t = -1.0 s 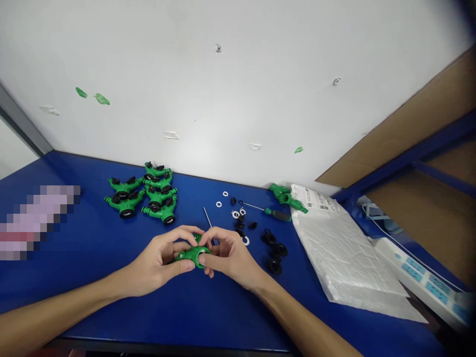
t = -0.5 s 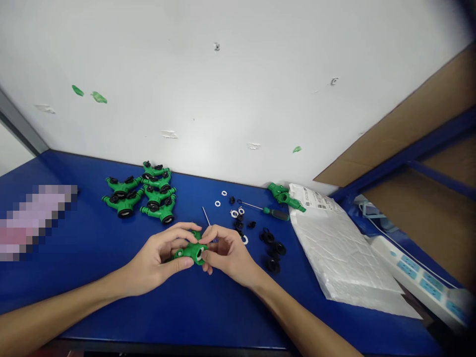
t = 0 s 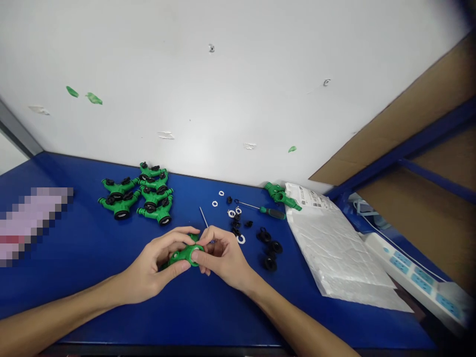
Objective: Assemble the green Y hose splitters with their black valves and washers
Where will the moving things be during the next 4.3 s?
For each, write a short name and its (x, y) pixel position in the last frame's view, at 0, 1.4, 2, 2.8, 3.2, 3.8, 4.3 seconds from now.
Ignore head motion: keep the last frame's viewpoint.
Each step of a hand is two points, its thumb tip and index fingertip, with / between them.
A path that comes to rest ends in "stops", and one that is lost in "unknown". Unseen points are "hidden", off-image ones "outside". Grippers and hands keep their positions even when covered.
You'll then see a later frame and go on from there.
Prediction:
black threaded adapter ring: (269, 262) (271, 263) (204, 250) (194, 246) (195, 251) stops
left hand: (186, 261)/(195, 248) (186, 254)/(188, 240) (188, 253)/(195, 237) (190, 248)/(195, 239) (193, 252)/(198, 244) (191, 251)/(195, 243) (189, 255)/(196, 246)
right hand: (191, 253)/(201, 248) (281, 262)/(273, 259) (207, 261)/(194, 241) (202, 255)/(188, 235) (207, 256)/(184, 238) (196, 260)/(192, 244) (193, 265)/(196, 247)

